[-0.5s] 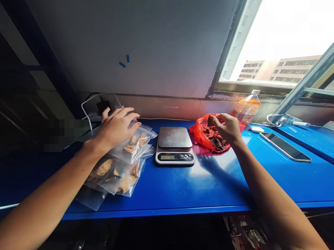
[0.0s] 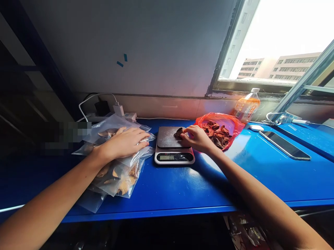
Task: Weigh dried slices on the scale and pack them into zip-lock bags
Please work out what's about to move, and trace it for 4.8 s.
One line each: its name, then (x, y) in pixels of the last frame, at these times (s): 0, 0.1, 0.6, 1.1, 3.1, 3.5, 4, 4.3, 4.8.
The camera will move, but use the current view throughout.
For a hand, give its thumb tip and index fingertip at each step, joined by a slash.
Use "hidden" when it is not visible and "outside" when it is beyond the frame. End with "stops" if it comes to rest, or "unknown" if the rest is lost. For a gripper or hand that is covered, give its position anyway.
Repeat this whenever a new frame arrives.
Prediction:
clear zip-lock bag: hidden hidden hidden hidden (179, 112) (179, 132) (175, 139) stops
left hand: (148, 141)/(151, 136) (148, 142)/(150, 136) (150, 142)/(151, 136) (149, 139)/(151, 133) (171, 119)/(175, 116) (171, 141)/(181, 142) (179, 137)/(177, 147) (176, 134)/(174, 143) (172, 137)/(167, 147)
right hand: (181, 135)/(181, 136) (185, 132)/(184, 130) (214, 140)/(208, 137) (211, 134)/(206, 134) (187, 112)/(184, 114) (186, 128)/(187, 126) (176, 134)/(177, 138) (177, 136)/(176, 138) (184, 131)/(180, 127)

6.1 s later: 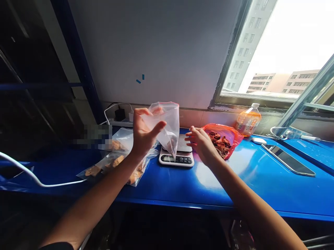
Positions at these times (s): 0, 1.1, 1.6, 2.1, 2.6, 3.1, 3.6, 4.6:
clear zip-lock bag: (166, 127) (229, 131) (236, 118) (208, 125) (189, 127) (177, 156) (177, 152) (188, 154)
left hand: (166, 124)/(155, 110) (176, 139)/(176, 133) (177, 143)/(180, 141) (184, 145)/(184, 133) (167, 128)/(167, 122) (171, 132)/(168, 126) (170, 130)/(171, 129) (162, 137)/(169, 134)
right hand: (190, 126)/(189, 131) (237, 126)/(244, 135) (249, 113)/(245, 107) (233, 117)/(230, 121) (210, 124)/(213, 127) (195, 130)/(198, 128) (190, 137)/(191, 134) (201, 133)/(200, 133)

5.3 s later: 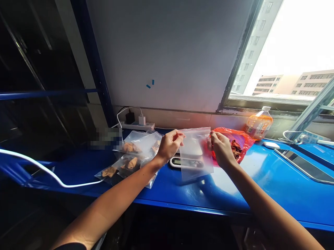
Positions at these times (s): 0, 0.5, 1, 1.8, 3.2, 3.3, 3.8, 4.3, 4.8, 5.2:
red plastic bag of dried slices: (234, 144) (234, 144) (234, 144) (234, 144) (234, 144) (234, 144) (234, 144) (221, 137) (222, 140) (231, 139)
clear zip-lock bag: (196, 153) (198, 149) (200, 159) (195, 178) (291, 227) (290, 216) (235, 175) stops
left hand: (184, 137)/(186, 140) (183, 136)/(185, 140) (182, 136)/(184, 145) (191, 153)/(187, 159) (208, 161)/(210, 163) (193, 149)/(194, 150) (151, 133)/(150, 133) (155, 134)/(151, 131) (177, 136)/(180, 136) (211, 144)/(213, 147)
right hand: (209, 132)/(209, 140) (215, 132)/(212, 139) (213, 133)/(211, 133) (196, 150)/(195, 150) (271, 183)/(276, 189) (276, 182)/(283, 187) (233, 156)/(238, 151) (237, 138)/(236, 138) (247, 148)/(235, 145) (244, 146)/(242, 148)

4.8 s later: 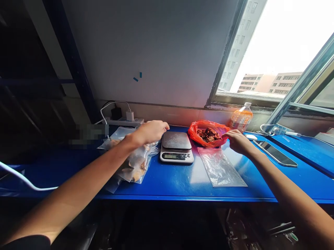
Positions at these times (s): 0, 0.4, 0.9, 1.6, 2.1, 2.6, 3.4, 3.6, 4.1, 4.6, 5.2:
red plastic bag of dried slices: (209, 133) (217, 132) (222, 134) (219, 137) (221, 132) (221, 135) (218, 136) (218, 136) (217, 137) (219, 138) (217, 128)
left hand: (167, 131)/(170, 131) (200, 138)/(201, 141) (208, 140)/(206, 140) (202, 141)/(203, 143) (205, 137)/(203, 139) (208, 133)/(205, 137) (208, 136)/(203, 137) (209, 132)/(204, 137) (198, 140)/(200, 137) (211, 137)/(202, 142) (201, 136)/(203, 126)
right hand: (231, 140)/(221, 138) (228, 138)/(227, 141) (227, 142)/(223, 138) (230, 147)/(228, 147) (243, 133)/(236, 131) (223, 140)/(218, 142) (226, 138)/(227, 140) (228, 137)/(230, 140) (234, 137)/(231, 138) (227, 135)/(226, 137) (218, 136)/(218, 123)

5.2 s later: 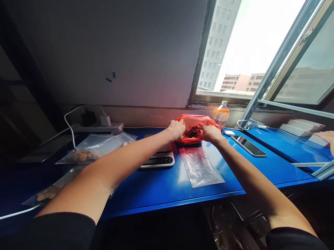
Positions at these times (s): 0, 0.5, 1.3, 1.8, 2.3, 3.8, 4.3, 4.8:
clear zip-lock bag: (123, 141) (120, 142) (114, 145) (151, 156) (156, 131) (143, 140) (157, 151) (152, 155)
left hand: (182, 138)/(184, 128) (176, 128)/(175, 129) (118, 132)/(120, 130) (154, 133)/(157, 130) (155, 139)/(150, 136) (153, 136)/(144, 125) (155, 136)/(151, 129) (172, 146)/(165, 149)
right hand: (199, 136)/(199, 124) (191, 136)/(191, 124) (178, 134)/(176, 132) (170, 143)/(170, 144) (175, 129)/(173, 130) (179, 150)/(177, 151) (172, 140)/(172, 141) (167, 143)/(169, 147)

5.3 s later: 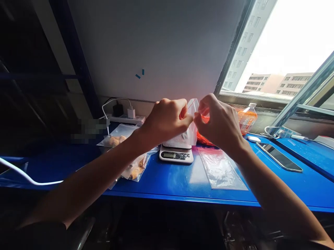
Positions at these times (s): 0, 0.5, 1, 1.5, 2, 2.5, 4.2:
clear zip-lock bag: (184, 128) (196, 129) (234, 103) (239, 126) (218, 119) (213, 123) (212, 134)
left hand: (187, 115)/(182, 119) (189, 114)/(185, 114) (228, 64)/(229, 69) (162, 138)/(162, 127) (142, 156)/(145, 147) (142, 154)/(147, 149) (186, 123)/(188, 124)
right hand: (198, 114)/(198, 114) (193, 141)/(192, 119) (230, 138)/(230, 129) (249, 131)/(249, 128) (232, 113)/(228, 114) (224, 113)/(224, 113) (233, 134)/(225, 139)

